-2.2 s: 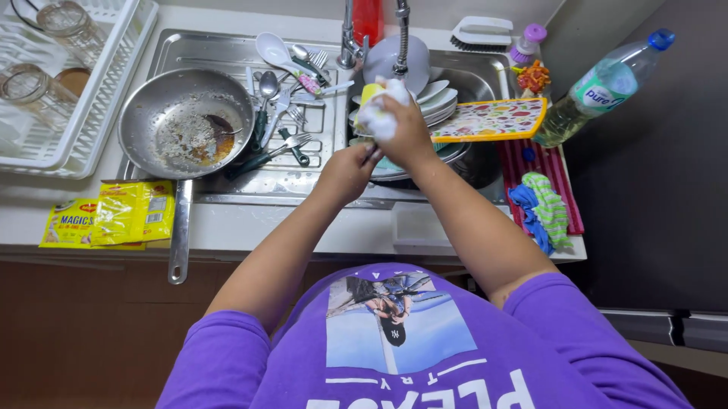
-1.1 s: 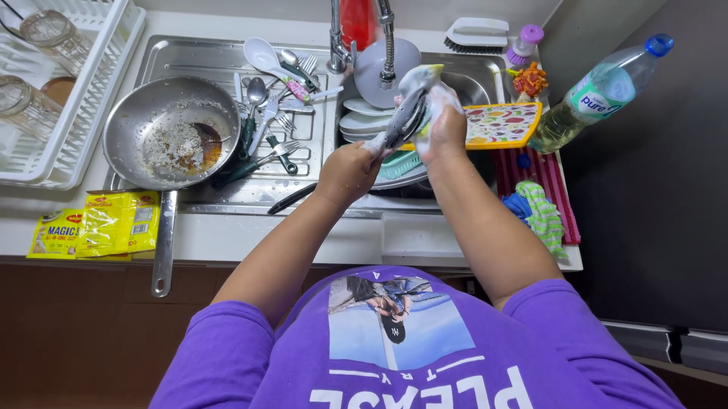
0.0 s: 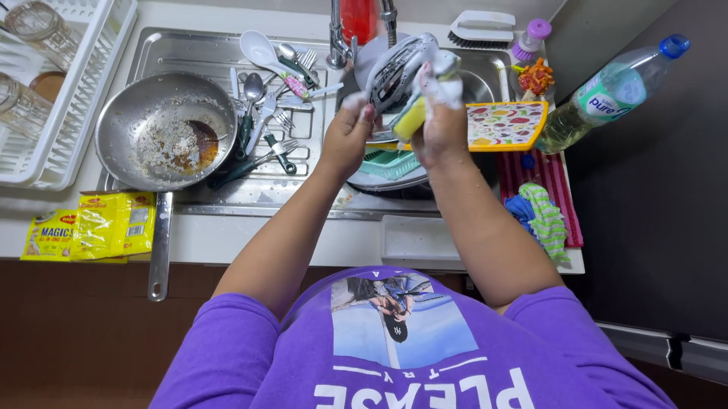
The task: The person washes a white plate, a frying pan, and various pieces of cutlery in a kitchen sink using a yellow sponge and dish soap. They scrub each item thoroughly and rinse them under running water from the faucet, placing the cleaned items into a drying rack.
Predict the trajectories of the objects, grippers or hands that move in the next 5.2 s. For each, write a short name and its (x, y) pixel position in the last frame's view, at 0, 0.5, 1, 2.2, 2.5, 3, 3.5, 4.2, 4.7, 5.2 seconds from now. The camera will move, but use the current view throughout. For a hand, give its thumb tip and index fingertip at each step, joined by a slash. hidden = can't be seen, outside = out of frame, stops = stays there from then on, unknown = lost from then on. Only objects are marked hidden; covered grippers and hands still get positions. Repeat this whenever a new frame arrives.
yellow and green sponge: (416, 114) (298, 140) (272, 165) (499, 125) (519, 98) (440, 144) (435, 212) (435, 217) (414, 227) (415, 224)
black pasta server: (389, 77) (293, 157) (257, 146) (414, 101) (491, 99) (461, 115) stops
bunch of green-handled cutlery: (243, 136) (243, 136) (243, 136) (243, 136) (243, 136) (243, 136) (227, 119) (224, 96) (250, 120) (239, 139)
white plastic fork: (262, 119) (262, 119) (262, 119) (262, 119) (262, 119) (262, 119) (262, 119) (265, 125) (266, 128) (255, 141)
left hand: (372, 108)/(373, 101) (267, 108)/(278, 93) (210, 141)/(265, 123) (232, 111)/(257, 119) (268, 158)/(253, 154) (259, 160)/(246, 142) (278, 149)/(273, 137) (269, 132)/(235, 112) (271, 155)/(255, 142) (269, 164)/(243, 160)
right hand: (432, 69)/(427, 59) (292, 156)/(286, 133) (281, 168)/(266, 151) (493, 152)/(505, 120) (533, 116)/(543, 104) (437, 170)/(446, 139) (430, 237)/(440, 204) (434, 240)/(441, 212) (430, 236)/(422, 218) (428, 234)/(423, 213)

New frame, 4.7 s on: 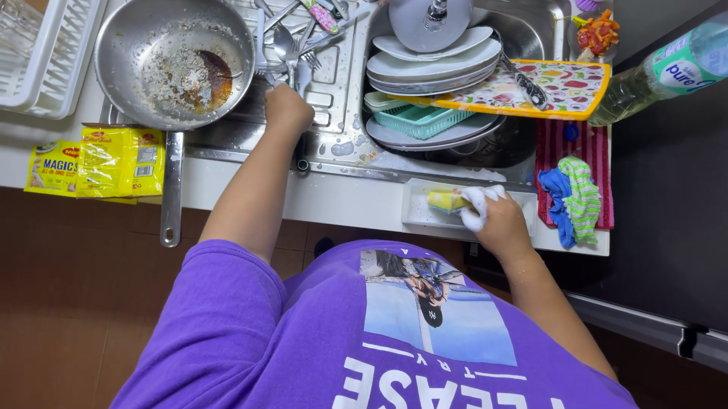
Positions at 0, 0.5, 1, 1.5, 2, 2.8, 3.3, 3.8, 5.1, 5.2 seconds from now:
yellow and green sponge: (448, 201) (449, 198) (447, 198) (452, 197) (419, 84) (436, 39) (425, 60) (445, 52) (394, 109) (409, 81)
bunch of green-handled cutlery: (287, 66) (274, 90) (268, 102) (360, 118) (414, 130) (414, 116) (417, 123) (426, 117) (420, 98) (412, 133)
white plastic fork: (304, 77) (289, 91) (303, 135) stops
green-handled knife: (301, 97) (301, 97) (301, 97) (347, 119) hidden hidden hidden hidden hidden hidden
left hand: (297, 107)/(280, 91) (295, 117)/(267, 110) (279, 131)/(259, 131) (349, 142)/(332, 133) (400, 142)/(395, 115) (401, 130)/(398, 125) (408, 126)/(404, 112) (413, 132)/(406, 114) (403, 136)/(404, 121) (402, 138)/(404, 123)
right hand: (464, 212)/(458, 192) (461, 209)/(460, 187) (458, 209)/(458, 188) (465, 209)/(468, 190) (418, 104)/(462, 59) (438, 58)/(450, 33) (422, 78)/(420, 51) (441, 73)/(441, 42) (409, 112)/(408, 99) (412, 103)/(410, 92)

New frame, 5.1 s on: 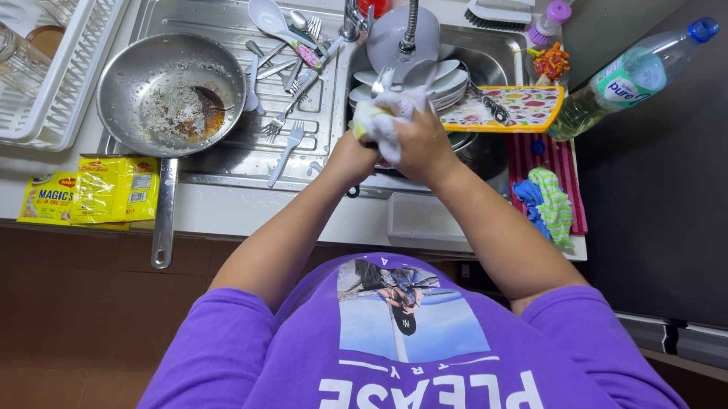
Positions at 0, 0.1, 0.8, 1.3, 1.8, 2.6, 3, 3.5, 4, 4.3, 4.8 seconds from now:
yellow and green sponge: (371, 123) (383, 97) (372, 127) (468, 63) (419, 98) (422, 141) (496, 104) (500, 160) (491, 185) (450, 204) (449, 211)
bunch of green-handled cutlery: (381, 102) (375, 132) (358, 137) (373, 124) (376, 132) (390, 128) (368, 137) (362, 65) (363, 73) (358, 77) (358, 77)
left hand: (383, 150)/(384, 136) (382, 151)/(384, 138) (342, 153)/(345, 153) (362, 155)/(363, 144) (379, 161)/(380, 149) (391, 157)/(391, 155) (362, 161)/(360, 159) (360, 104)/(349, 102) (362, 76)/(362, 63) (339, 117)/(337, 103) (297, 53)/(291, 37)
right hand: (385, 125)/(383, 113) (387, 117)/(385, 107) (384, 150)/(385, 124) (459, 75)/(452, 59) (415, 123)/(427, 101) (444, 111)/(408, 107) (486, 102)/(481, 75) (497, 152)/(499, 133) (485, 178)/(483, 158) (455, 220)/(455, 200) (456, 223)/(457, 206)

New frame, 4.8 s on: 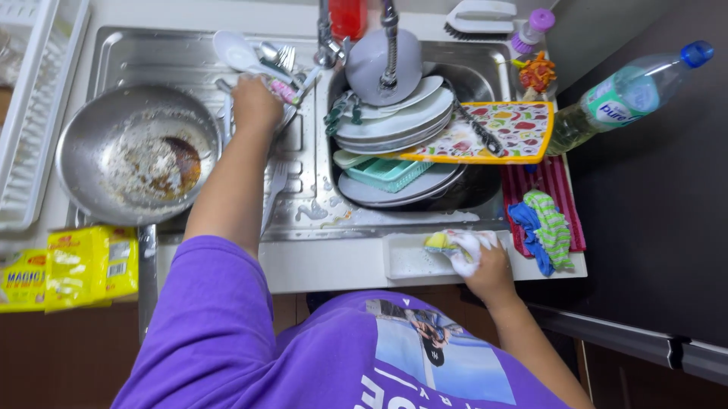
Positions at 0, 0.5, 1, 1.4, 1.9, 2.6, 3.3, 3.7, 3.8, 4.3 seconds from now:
yellow and green sponge: (444, 241) (447, 241) (439, 236) (434, 238) (433, 240) (362, 150) (394, 113) (397, 130) (440, 93) (376, 161)
white rice spoon with floral handle: (250, 64) (257, 45) (263, 101) (276, 129) (285, 125) (356, 156) (376, 167) (415, 135) (422, 138) (348, 118)
bunch of metal and plastic cutlery: (284, 77) (287, 65) (299, 114) (300, 133) (291, 135) stops
left hand: (276, 98)/(268, 83) (308, 91)/(282, 67) (285, 131)/(281, 112) (266, 154)/(260, 130) (286, 152)/(268, 145) (345, 191)/(345, 175) (366, 194)/(367, 183) (399, 162)/(390, 183) (403, 163)/(395, 187) (357, 139)/(378, 154)
right hand: (453, 252)/(452, 235) (458, 254)/(454, 236) (451, 249)/(448, 232) (450, 248)/(451, 234) (450, 250)/(451, 237) (367, 173)/(382, 145) (397, 131)/(394, 117) (435, 131)/(411, 113) (461, 116)/(435, 102) (371, 175)/(376, 162)

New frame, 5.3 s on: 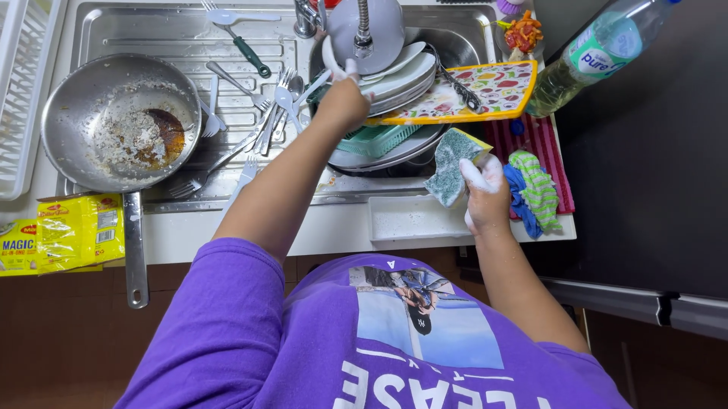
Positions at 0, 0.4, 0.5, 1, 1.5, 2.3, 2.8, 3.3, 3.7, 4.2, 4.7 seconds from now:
yellow and green sponge: (455, 165) (415, 204) stops
bunch of metal and plastic cutlery: (280, 105) (280, 105) (280, 105) (280, 105) (280, 105) (290, 79) (276, 102) (277, 96) (273, 84) (268, 70) (232, 50)
green-handled fork: (241, 45) (241, 45) (241, 45) (231, 10) outside hidden hidden hidden hidden hidden hidden
left hand: (369, 92)/(351, 73) (314, 115)/(307, 102) (280, 102)/(276, 91) (262, 17)/(240, 9) (232, 15)/(226, 19) (304, 96)/(292, 82) (278, 133)/(282, 125) (261, 123)/(260, 112) (290, 93)/(240, 85) (272, 94)/(252, 88) (252, 65)/(245, 66)
right hand: (465, 163)/(467, 148) (429, 217)/(425, 199) (424, 221)/(415, 206) (426, 225)/(422, 211) (422, 221)/(416, 204) stops

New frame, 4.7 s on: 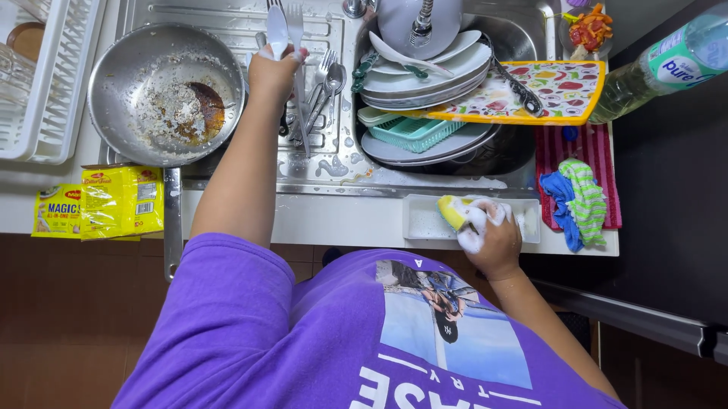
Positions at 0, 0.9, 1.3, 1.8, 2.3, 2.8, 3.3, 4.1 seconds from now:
yellow and green sponge: (455, 212) (455, 212) (453, 215) (438, 211) (506, 139) (414, 64) (411, 86) (434, 65)
bunch of metal and plastic cutlery: (284, 36) (306, 76) (323, 81) (312, 78) (334, 89) (376, 111) (377, 102) (387, 113)
left hand: (303, 53)/(295, 53) (300, 96)/(288, 93) (333, 105)/(297, 75) (324, 92)/(310, 98) (341, 76)/(351, 86) (398, 121)/(396, 116) (399, 115)/(402, 105) (402, 127)/(406, 124)
right hand: (464, 224)/(463, 211) (464, 225)/(463, 212) (464, 227)/(464, 214) (457, 224)/(449, 214) (516, 133)/(513, 103) (411, 94)/(404, 76) (422, 98)/(418, 88) (432, 93)/(427, 85)

